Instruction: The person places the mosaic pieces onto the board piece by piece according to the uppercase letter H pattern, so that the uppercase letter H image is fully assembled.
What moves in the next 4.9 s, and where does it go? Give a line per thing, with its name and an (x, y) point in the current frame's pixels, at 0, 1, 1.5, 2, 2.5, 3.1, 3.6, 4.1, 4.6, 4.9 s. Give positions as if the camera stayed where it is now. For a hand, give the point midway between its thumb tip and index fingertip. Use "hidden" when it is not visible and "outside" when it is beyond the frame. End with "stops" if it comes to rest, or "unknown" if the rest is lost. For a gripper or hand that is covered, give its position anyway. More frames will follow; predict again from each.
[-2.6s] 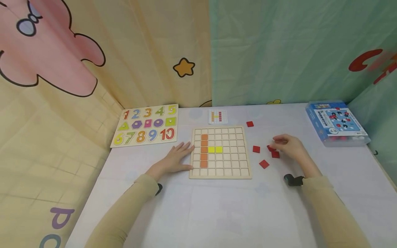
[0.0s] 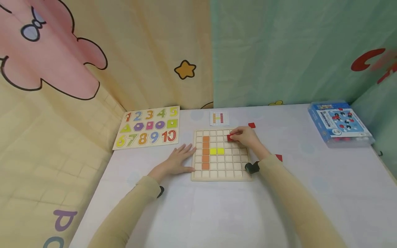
red square mosaic tile: (258, 151) (258, 151) (258, 151) (258, 151) (258, 150) (259, 149) (255, 147) (237, 141) (229, 144) (227, 144)
right hand: (230, 136) (228, 135) (248, 139) (256, 145) (257, 149) (257, 152) (255, 147) (236, 140) (227, 142) (226, 143)

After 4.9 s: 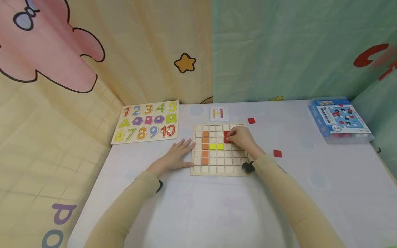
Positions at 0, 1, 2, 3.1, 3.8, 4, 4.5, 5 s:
red square mosaic tile: (277, 154) (277, 154) (278, 153) (262, 145) (230, 145) stops
right hand: (226, 138) (261, 141) (276, 152) (261, 146) (228, 145) (226, 145) (227, 146) (238, 144)

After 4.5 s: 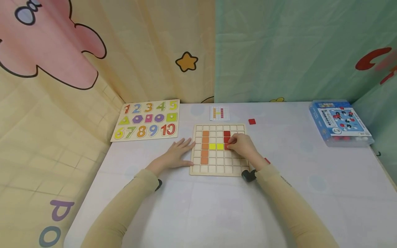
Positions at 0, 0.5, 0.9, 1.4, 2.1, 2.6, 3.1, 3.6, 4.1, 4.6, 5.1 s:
red square mosaic tile: (267, 161) (267, 161) (267, 161) (265, 162) (265, 162) (266, 164) (264, 160) (239, 152) (229, 153) stops
right hand: (227, 147) (238, 145) (260, 151) (264, 160) (265, 165) (265, 166) (262, 162) (238, 151) (228, 153) (227, 153) (228, 151)

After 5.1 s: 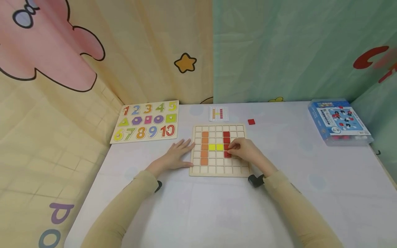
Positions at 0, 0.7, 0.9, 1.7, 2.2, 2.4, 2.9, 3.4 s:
red square mosaic tile: (251, 122) (251, 121) (251, 121) (253, 124) (252, 133) (249, 142) (236, 155) (229, 160)
right hand: (228, 151) (250, 122) (250, 121) (253, 125) (253, 132) (249, 141) (236, 155) (228, 161)

